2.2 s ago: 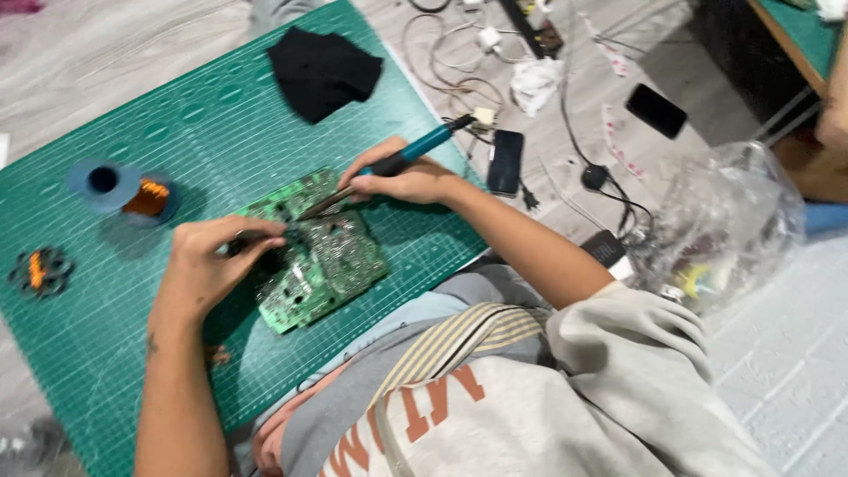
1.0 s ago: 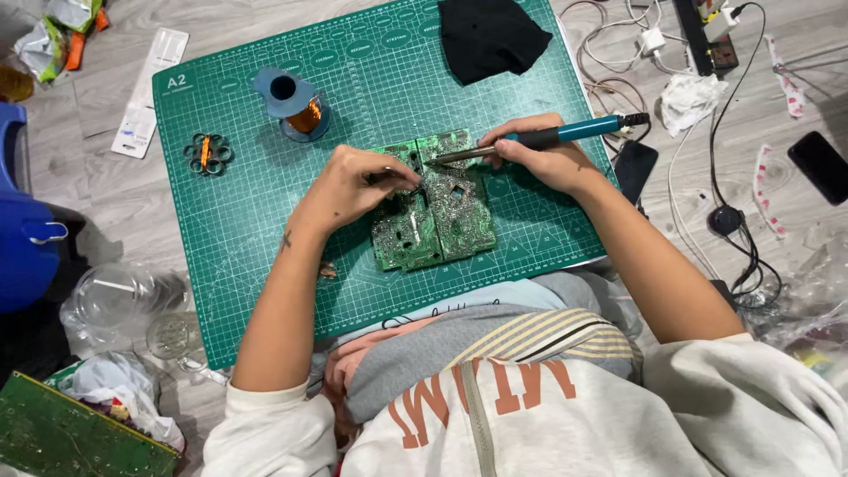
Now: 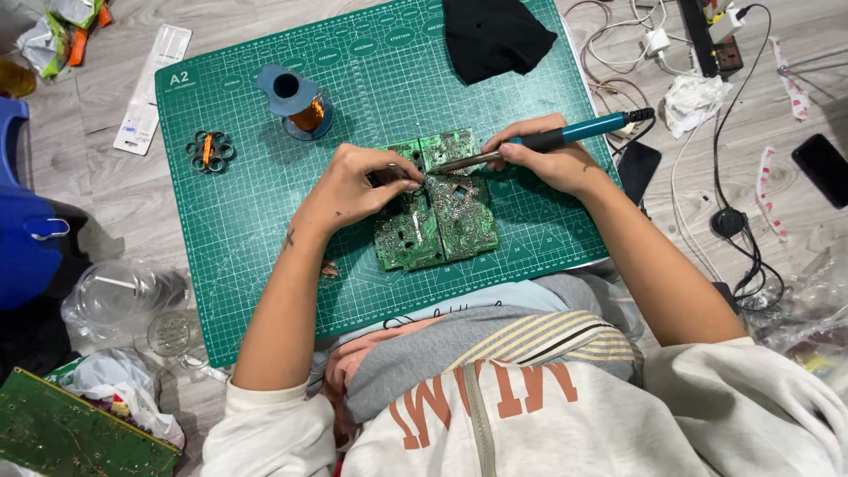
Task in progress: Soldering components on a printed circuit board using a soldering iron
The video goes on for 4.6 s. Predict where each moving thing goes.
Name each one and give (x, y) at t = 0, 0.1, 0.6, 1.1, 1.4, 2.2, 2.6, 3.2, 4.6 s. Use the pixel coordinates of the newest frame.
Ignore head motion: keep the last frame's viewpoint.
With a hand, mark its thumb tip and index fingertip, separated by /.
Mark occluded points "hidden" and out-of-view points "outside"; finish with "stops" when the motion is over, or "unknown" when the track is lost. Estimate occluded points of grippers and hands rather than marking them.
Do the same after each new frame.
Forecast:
teal and black soldering iron: (542, 142) (541, 140) (541, 140) (541, 140) (542, 140) (542, 141) (542, 141) (542, 140) (544, 118)
right hand: (501, 150)/(487, 151) (500, 144)/(486, 146) (500, 148)/(486, 149) (501, 145)/(486, 147) (502, 148)/(486, 150) (502, 148)/(487, 148) (503, 149)/(487, 148) (503, 147)/(486, 148) (500, 131)/(485, 137)

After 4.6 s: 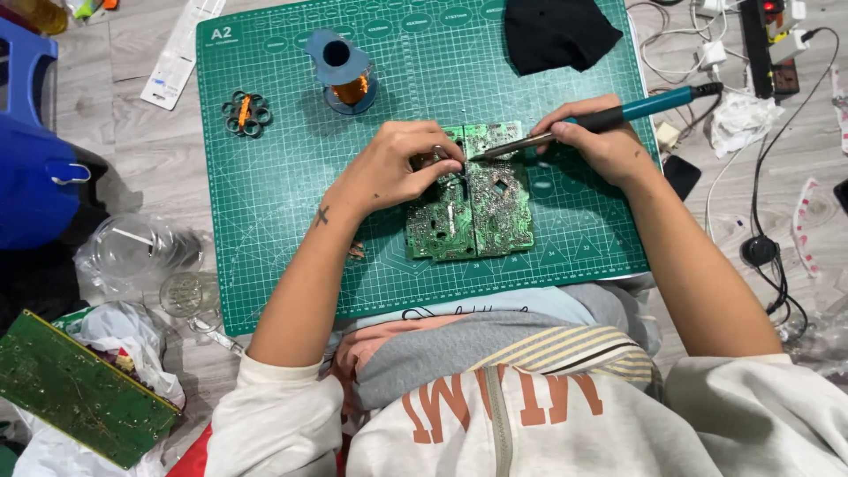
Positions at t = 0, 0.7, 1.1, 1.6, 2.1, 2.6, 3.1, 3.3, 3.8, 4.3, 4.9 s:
left hand: (455, 164)/(458, 163) (460, 166)/(465, 166) (456, 165)/(461, 165) (460, 166)/(464, 161) (462, 172)/(463, 164) (460, 170)/(464, 169) (459, 172)/(467, 166) (457, 171)/(465, 166) (458, 166)/(468, 157) (452, 157)/(472, 144) (450, 160)/(463, 154)

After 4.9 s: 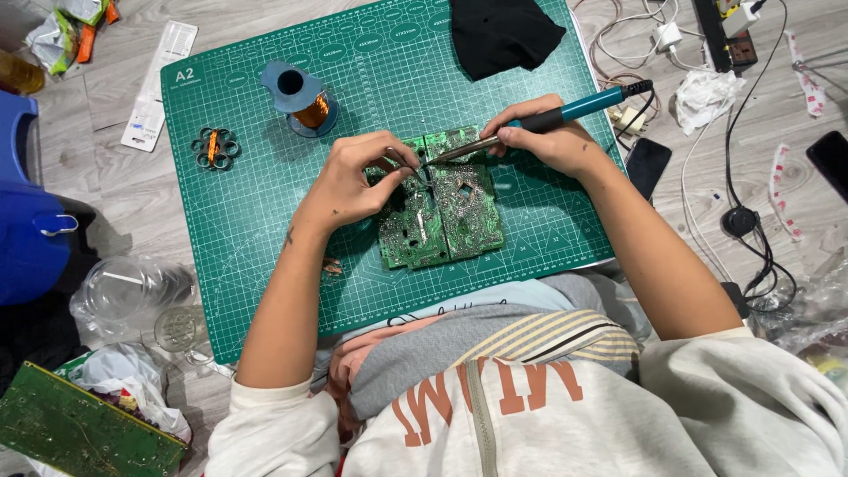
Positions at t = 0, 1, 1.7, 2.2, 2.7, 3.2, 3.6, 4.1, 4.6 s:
small metal tweezers: (401, 159) (402, 173) (388, 176) (386, 176) (391, 180) (393, 178) (393, 181) (390, 176) (398, 181)
left hand: (405, 170)/(415, 163) (409, 185)/(421, 178) (399, 191)/(408, 177) (406, 184)/(412, 175) (409, 187)/(416, 179) (411, 187)/(418, 178) (410, 187)/(417, 178) (406, 185)/(414, 178) (414, 193)/(421, 185)

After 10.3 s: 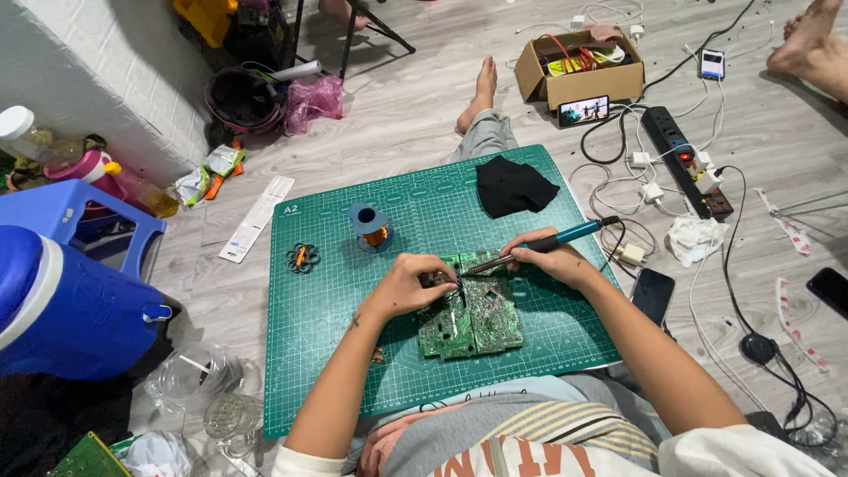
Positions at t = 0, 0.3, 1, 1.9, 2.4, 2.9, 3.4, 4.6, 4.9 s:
teal and black soldering iron: (542, 244) (541, 244) (541, 244) (540, 246) (540, 245) (569, 196) (575, 200) (540, 232) (542, 235)
right hand: (512, 251)/(500, 254) (512, 251)/(500, 254) (512, 251)/(500, 254) (512, 253)/(501, 256) (510, 253)/(499, 256) (547, 186)/(575, 167) (558, 188)/(592, 173) (508, 241)/(501, 248) (508, 243)/(501, 250)

